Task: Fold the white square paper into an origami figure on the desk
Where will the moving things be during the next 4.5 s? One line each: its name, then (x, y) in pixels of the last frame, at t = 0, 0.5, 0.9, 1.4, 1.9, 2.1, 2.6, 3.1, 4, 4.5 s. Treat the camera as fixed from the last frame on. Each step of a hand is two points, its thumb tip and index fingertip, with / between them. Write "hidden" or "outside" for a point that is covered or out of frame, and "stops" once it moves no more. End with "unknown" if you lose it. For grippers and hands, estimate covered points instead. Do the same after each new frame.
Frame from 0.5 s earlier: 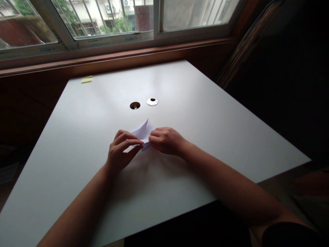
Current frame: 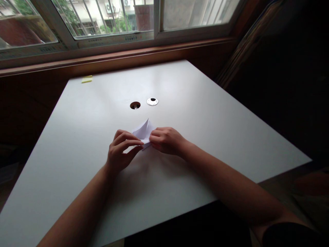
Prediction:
white folded origami paper: (143, 133) (146, 134) (146, 135) (148, 141) (147, 138) (146, 139) (144, 135) (139, 131) stops
left hand: (143, 148)/(143, 143) (139, 140)/(132, 128) (140, 141)/(141, 136) (144, 149)/(150, 137) (143, 146)/(144, 129) (141, 144)/(141, 134) (138, 140)/(141, 137) (136, 139)/(140, 132) (138, 141)/(143, 130) (138, 141)/(142, 134)
right hand: (152, 142)/(155, 143) (156, 137)/(155, 137) (156, 139)/(153, 138) (157, 145)/(153, 143) (155, 141)/(153, 142) (154, 140)/(153, 141) (153, 137)/(150, 136) (152, 137)/(152, 134) (154, 137)/(150, 131) (154, 137)/(152, 135)

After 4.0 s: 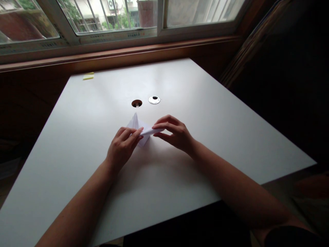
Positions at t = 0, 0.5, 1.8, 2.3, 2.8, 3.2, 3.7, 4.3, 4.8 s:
white folded origami paper: (141, 130) (140, 130) (146, 139) (147, 141) (147, 138) (149, 140) (150, 143) (149, 147) (146, 141)
left hand: (140, 139)/(145, 128) (140, 139)/(144, 132) (145, 147)/(147, 130) (149, 152)/(149, 134) (148, 144)/(146, 129) (147, 145)/(146, 130) (148, 150)/(144, 128) (145, 142)/(145, 138) (139, 135)/(138, 136)
right hand: (157, 136)/(153, 129) (156, 135)/(155, 133) (158, 147)/(160, 145) (157, 134)/(158, 135) (158, 138)/(157, 132) (159, 132)/(158, 127) (161, 126)/(161, 119) (158, 136)/(154, 118) (156, 137)/(154, 132)

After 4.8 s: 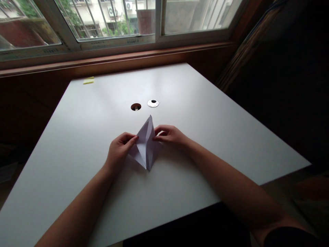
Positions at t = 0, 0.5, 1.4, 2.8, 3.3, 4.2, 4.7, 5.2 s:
white folded origami paper: (145, 144) (156, 152) (145, 144) (148, 141) (149, 142) (147, 142) (149, 141) (149, 141)
left hand: (138, 138)/(137, 139) (147, 149)/(143, 145) (136, 136)/(124, 122) (142, 149)/(151, 145) (139, 150)/(150, 146) (135, 146)/(139, 141) (135, 147)/(139, 141) (138, 147)/(139, 143)
right hand: (154, 140)/(153, 135) (153, 141)/(151, 135) (152, 146)/(146, 142) (152, 147)/(150, 143) (154, 146)/(150, 143) (157, 143)/(151, 144) (160, 141)/(154, 143) (159, 139)/(153, 141)

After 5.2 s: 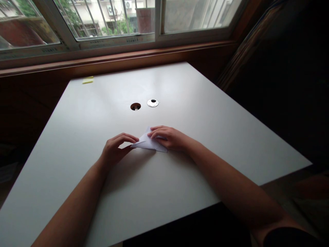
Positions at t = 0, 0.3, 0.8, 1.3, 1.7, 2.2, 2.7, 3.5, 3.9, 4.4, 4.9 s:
white folded origami paper: (148, 141) (150, 144) (147, 145) (149, 144) (153, 153) (151, 156) (148, 161) (152, 171) (153, 178) (149, 179) (146, 181)
left hand: (136, 148)/(137, 144) (138, 153)/(144, 153) (140, 144)/(140, 139) (142, 143)/(140, 133) (136, 137)/(131, 127) (134, 136)/(134, 138) (131, 135)/(133, 136) (135, 139)/(135, 146) (140, 140)/(138, 149) (142, 141)/(139, 149) (142, 140)/(140, 144)
right hand: (158, 139)/(151, 141) (153, 140)/(149, 137) (149, 143)/(147, 136) (149, 140)/(148, 137) (147, 140)/(149, 140) (146, 142)/(150, 142) (145, 146)/(147, 145) (144, 143)/(145, 143) (143, 144)/(145, 143) (144, 145)/(145, 144) (143, 147)/(145, 147)

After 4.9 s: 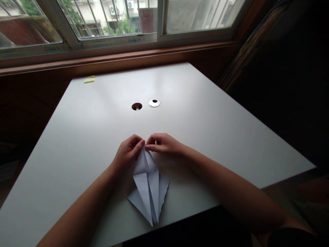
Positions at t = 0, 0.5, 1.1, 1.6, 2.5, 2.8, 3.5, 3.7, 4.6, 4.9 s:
white folded origami paper: (149, 183) (146, 177) (145, 177) (143, 171) (143, 152) (141, 148) (147, 139) (147, 138) (148, 138) (149, 142)
left hand: (144, 142)/(143, 146) (142, 140)/(142, 144) (146, 144)/(143, 148) (139, 138)/(137, 141) (124, 132)/(122, 137) (124, 132)/(121, 132) (148, 155)/(149, 136) (145, 152)/(148, 135) (139, 147)/(147, 141) (141, 149)/(148, 142)
right hand: (146, 149)/(147, 148) (147, 149)/(148, 150) (147, 149)/(150, 151) (147, 156)/(149, 155) (148, 158)/(148, 144) (150, 159)/(148, 152) (159, 136)/(152, 135) (160, 135)/(153, 135) (155, 143)/(148, 137) (155, 140)/(150, 139)

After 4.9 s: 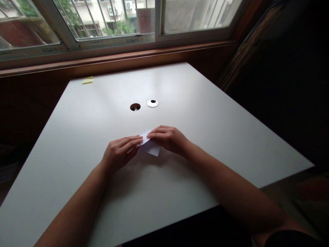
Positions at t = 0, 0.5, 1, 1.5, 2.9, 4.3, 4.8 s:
white folded origami paper: (147, 141) (147, 145) (145, 141) (144, 140) (138, 132) (145, 136) (144, 142)
left hand: (138, 148)/(145, 141) (138, 148)/(145, 143) (135, 145)/(141, 141) (134, 144)/(140, 140) (132, 143)/(140, 139) (133, 138)/(132, 139) (137, 139)/(138, 141)
right hand: (152, 140)/(147, 139) (150, 143)/(146, 142) (158, 137)/(154, 136) (163, 130)/(160, 129) (163, 130)/(160, 124) (159, 130)/(155, 129) (156, 134)/(152, 134)

